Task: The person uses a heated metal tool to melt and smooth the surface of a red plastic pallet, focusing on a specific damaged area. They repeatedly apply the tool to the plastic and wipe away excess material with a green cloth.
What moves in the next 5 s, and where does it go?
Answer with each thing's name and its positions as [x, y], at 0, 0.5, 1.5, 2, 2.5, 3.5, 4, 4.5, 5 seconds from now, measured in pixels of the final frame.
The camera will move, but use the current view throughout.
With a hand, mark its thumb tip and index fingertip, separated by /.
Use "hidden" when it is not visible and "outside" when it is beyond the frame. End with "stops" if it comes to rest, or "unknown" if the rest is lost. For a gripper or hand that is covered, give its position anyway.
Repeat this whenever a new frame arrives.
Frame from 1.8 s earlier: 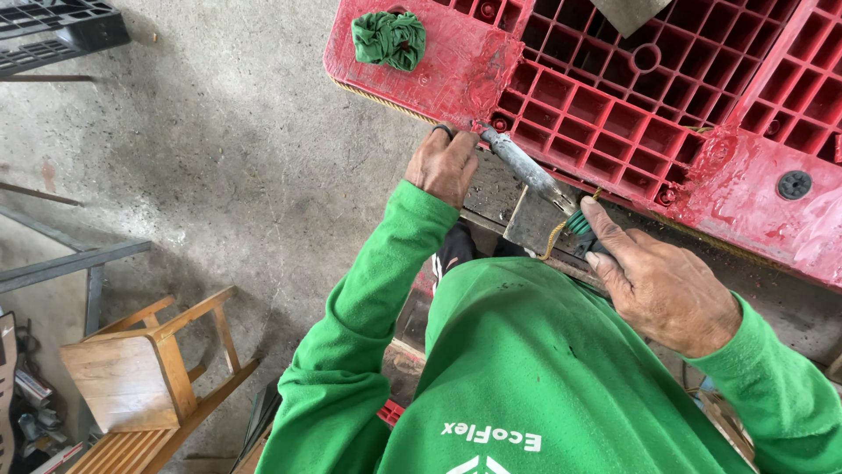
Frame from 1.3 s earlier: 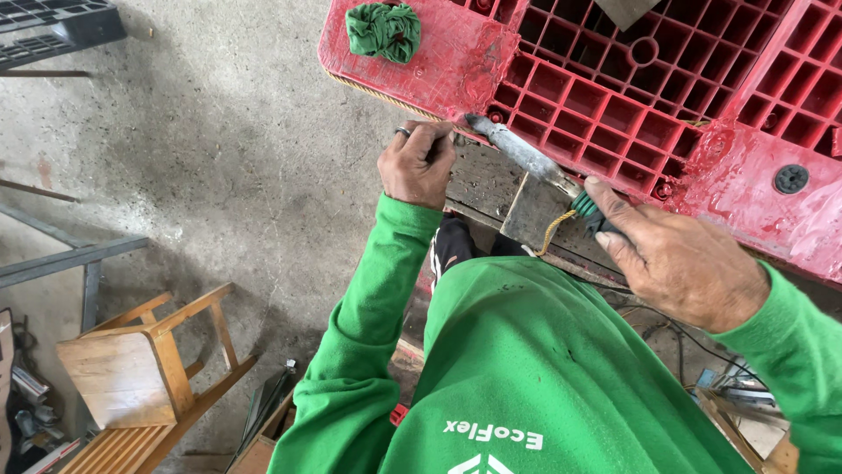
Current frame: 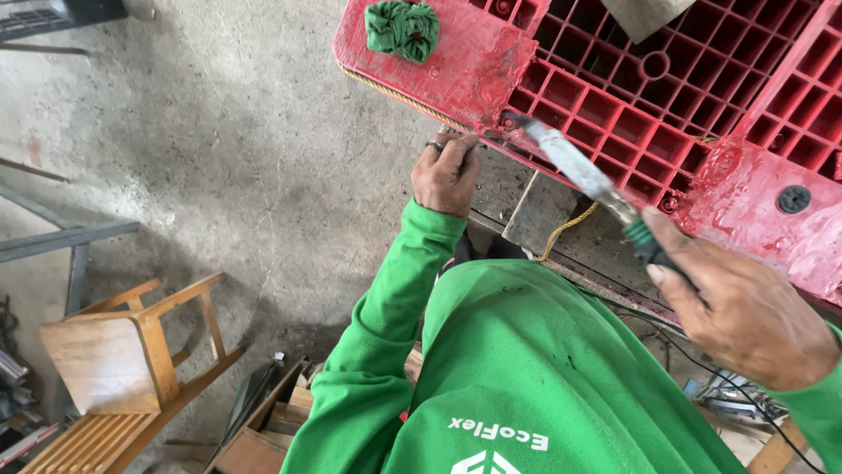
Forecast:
soldering iron with green and black handle: [608, 195] [593, 203] [565, 194] [566, 194] [558, 204] [551, 197] [549, 190] [551, 183] [557, 186]
left hand: [475, 151]/[475, 136] [484, 161]/[484, 136] [484, 150]/[464, 144] [443, 130]/[432, 106] [502, 29]/[530, 12] [504, 28]/[529, 7] [503, 30]/[527, 9] [500, 30]/[525, 9] [496, 31]/[520, 8]
right hand: [649, 279]/[649, 209] [631, 288]/[637, 226] [606, 271]/[596, 201] [595, 278]/[593, 208] [566, 290]/[586, 220] [553, 279]/[574, 211] [549, 273]/[574, 204] [556, 261]/[578, 199] [561, 263]/[582, 203]

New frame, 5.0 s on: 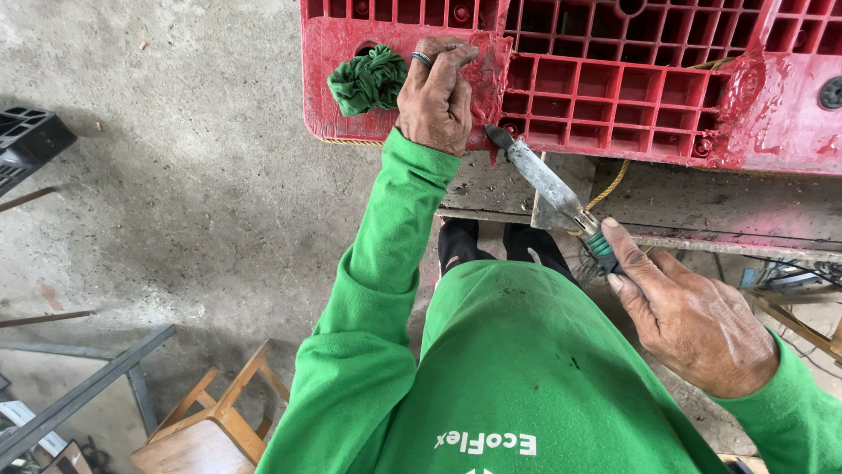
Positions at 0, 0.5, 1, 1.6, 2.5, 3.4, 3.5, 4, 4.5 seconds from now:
soldering iron with green and black handle: [575, 209] [579, 210] [579, 213] [578, 215] [571, 222] [575, 221] [582, 210] [603, 127] [582, 127]
left hand: [454, 77]/[471, 50] [449, 80]/[467, 48] [446, 77]/[463, 44] [446, 74]/[462, 43] [447, 74]/[465, 43] [440, 73]/[459, 40] [433, 74]/[451, 40] [416, 87]/[431, 49] [416, 69]/[432, 34]
right hand: [609, 288]/[608, 218] [615, 287]/[611, 216] [625, 290]/[619, 223] [612, 294]/[607, 220] [605, 299]/[602, 228] [609, 296]/[606, 223] [623, 285]/[617, 211] [654, 200]/[637, 129] [639, 190]/[619, 126]

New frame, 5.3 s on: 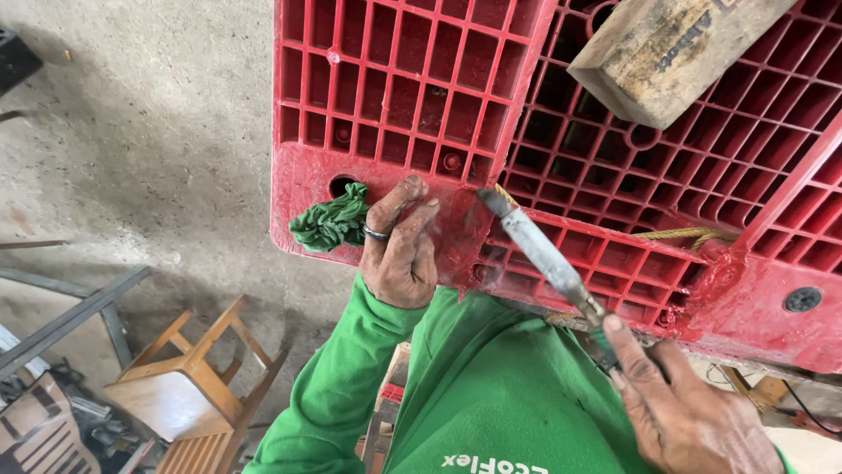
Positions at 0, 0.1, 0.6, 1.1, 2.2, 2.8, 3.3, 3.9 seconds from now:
soldering iron with green and black handle: [579, 294] [587, 284] [583, 308] [572, 360] [555, 354] [556, 356] [545, 358] [511, 376]
left hand: [414, 228]/[433, 200] [416, 231]/[434, 204] [381, 266]/[393, 255] [348, 257]/[273, 193] [381, 262]/[274, 229] [569, 406]/[580, 389] [576, 397]/[596, 394] [468, 391]/[474, 375]
right hand: [623, 385]/[615, 319] [629, 380]/[625, 315] [624, 391]/[620, 327] [623, 430]/[601, 374] [607, 428]/[586, 372] [615, 433]/[593, 379] [588, 445]/[579, 392] [530, 457]/[540, 411]

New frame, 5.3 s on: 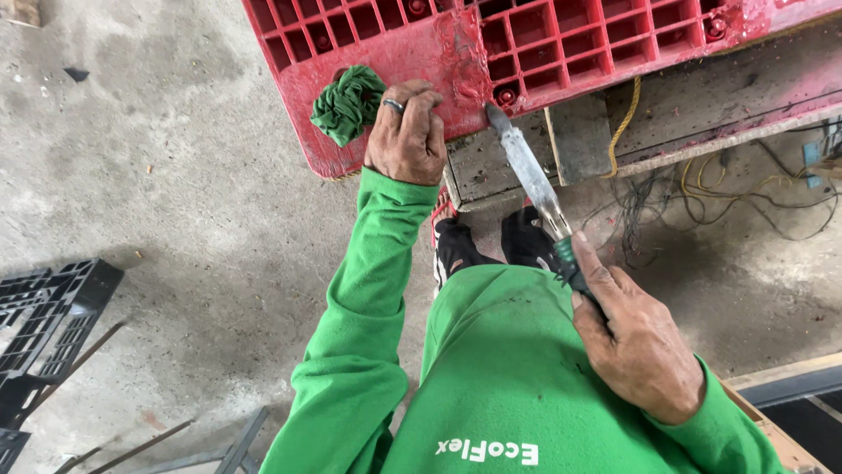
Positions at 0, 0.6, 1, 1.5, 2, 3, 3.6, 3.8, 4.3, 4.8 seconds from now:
soldering iron with green and black handle: [549, 207] [561, 190] [559, 183] [554, 179] [554, 167] [556, 163] [557, 168] [555, 173] [481, 207] [448, 226]
left hand: [429, 115]/[435, 100] [430, 115]/[436, 100] [430, 116]/[436, 101] [431, 113]/[436, 100] [432, 112]/[437, 99] [430, 108]/[437, 92] [424, 105]/[434, 87] [423, 109]/[433, 89] [501, 291]/[502, 280] [477, 310]/[460, 295]
right hand: [576, 308]/[582, 236] [587, 285]/[592, 206] [594, 280]/[589, 202] [579, 277]/[582, 192] [591, 263]/[591, 191] [586, 264]/[590, 184] [582, 267]/[585, 183] [587, 274]/[587, 189] [504, 327]/[513, 251] [547, 249]/[525, 221]

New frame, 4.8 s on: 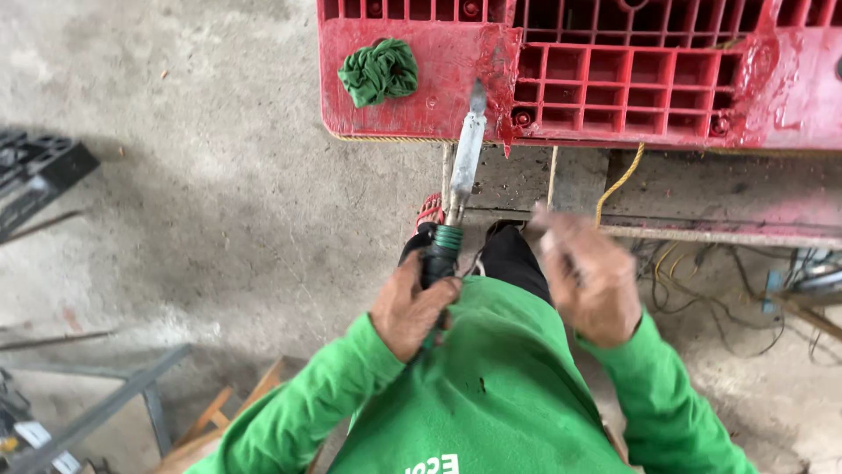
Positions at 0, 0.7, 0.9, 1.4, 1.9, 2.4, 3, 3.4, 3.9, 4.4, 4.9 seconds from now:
soldering iron with green and black handle: [458, 198] [434, 201] [442, 207] [421, 207] [434, 215] [438, 212] stops
left hand: [459, 286]/[443, 272] [426, 275]/[380, 252] [434, 276]/[390, 259] [413, 276]/[368, 255] [428, 286]/[384, 274] [434, 280]/[385, 267] [434, 278]/[387, 255] [428, 276]/[380, 259] [431, 276]/[384, 263] [425, 275]/[382, 269] [436, 279]/[385, 263]
right hand: [549, 243]/[540, 208] [557, 113]/[549, 86] stops

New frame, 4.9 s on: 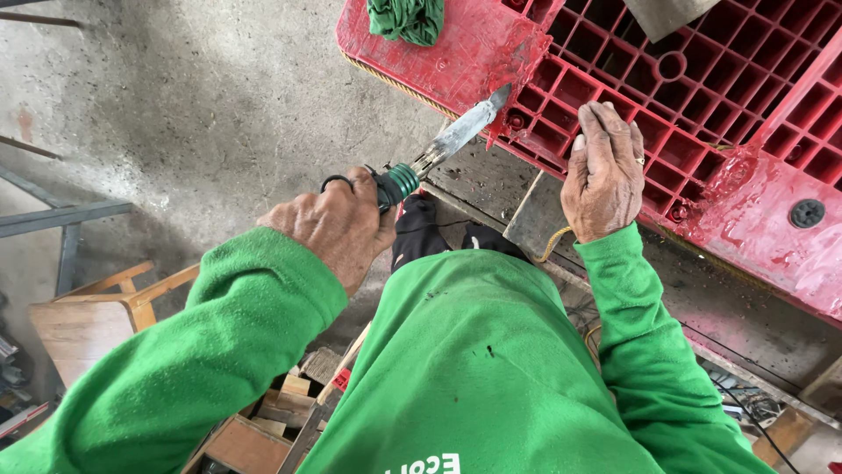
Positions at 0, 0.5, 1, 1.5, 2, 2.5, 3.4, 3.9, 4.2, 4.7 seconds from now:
soldering iron with green and black handle: [430, 157] [439, 172] [425, 149] [431, 165] [425, 176] [426, 171] [419, 175] [428, 186] [435, 192] [448, 168]
left hand: [390, 219]/[350, 181] [396, 238]/[359, 190] [375, 208]/[342, 169] [387, 226]/[352, 191] [381, 243]/[351, 197] [385, 242]/[352, 194] [379, 241]/[344, 198] [391, 251]/[356, 208] [400, 256]/[365, 222] [397, 227]/[364, 178]

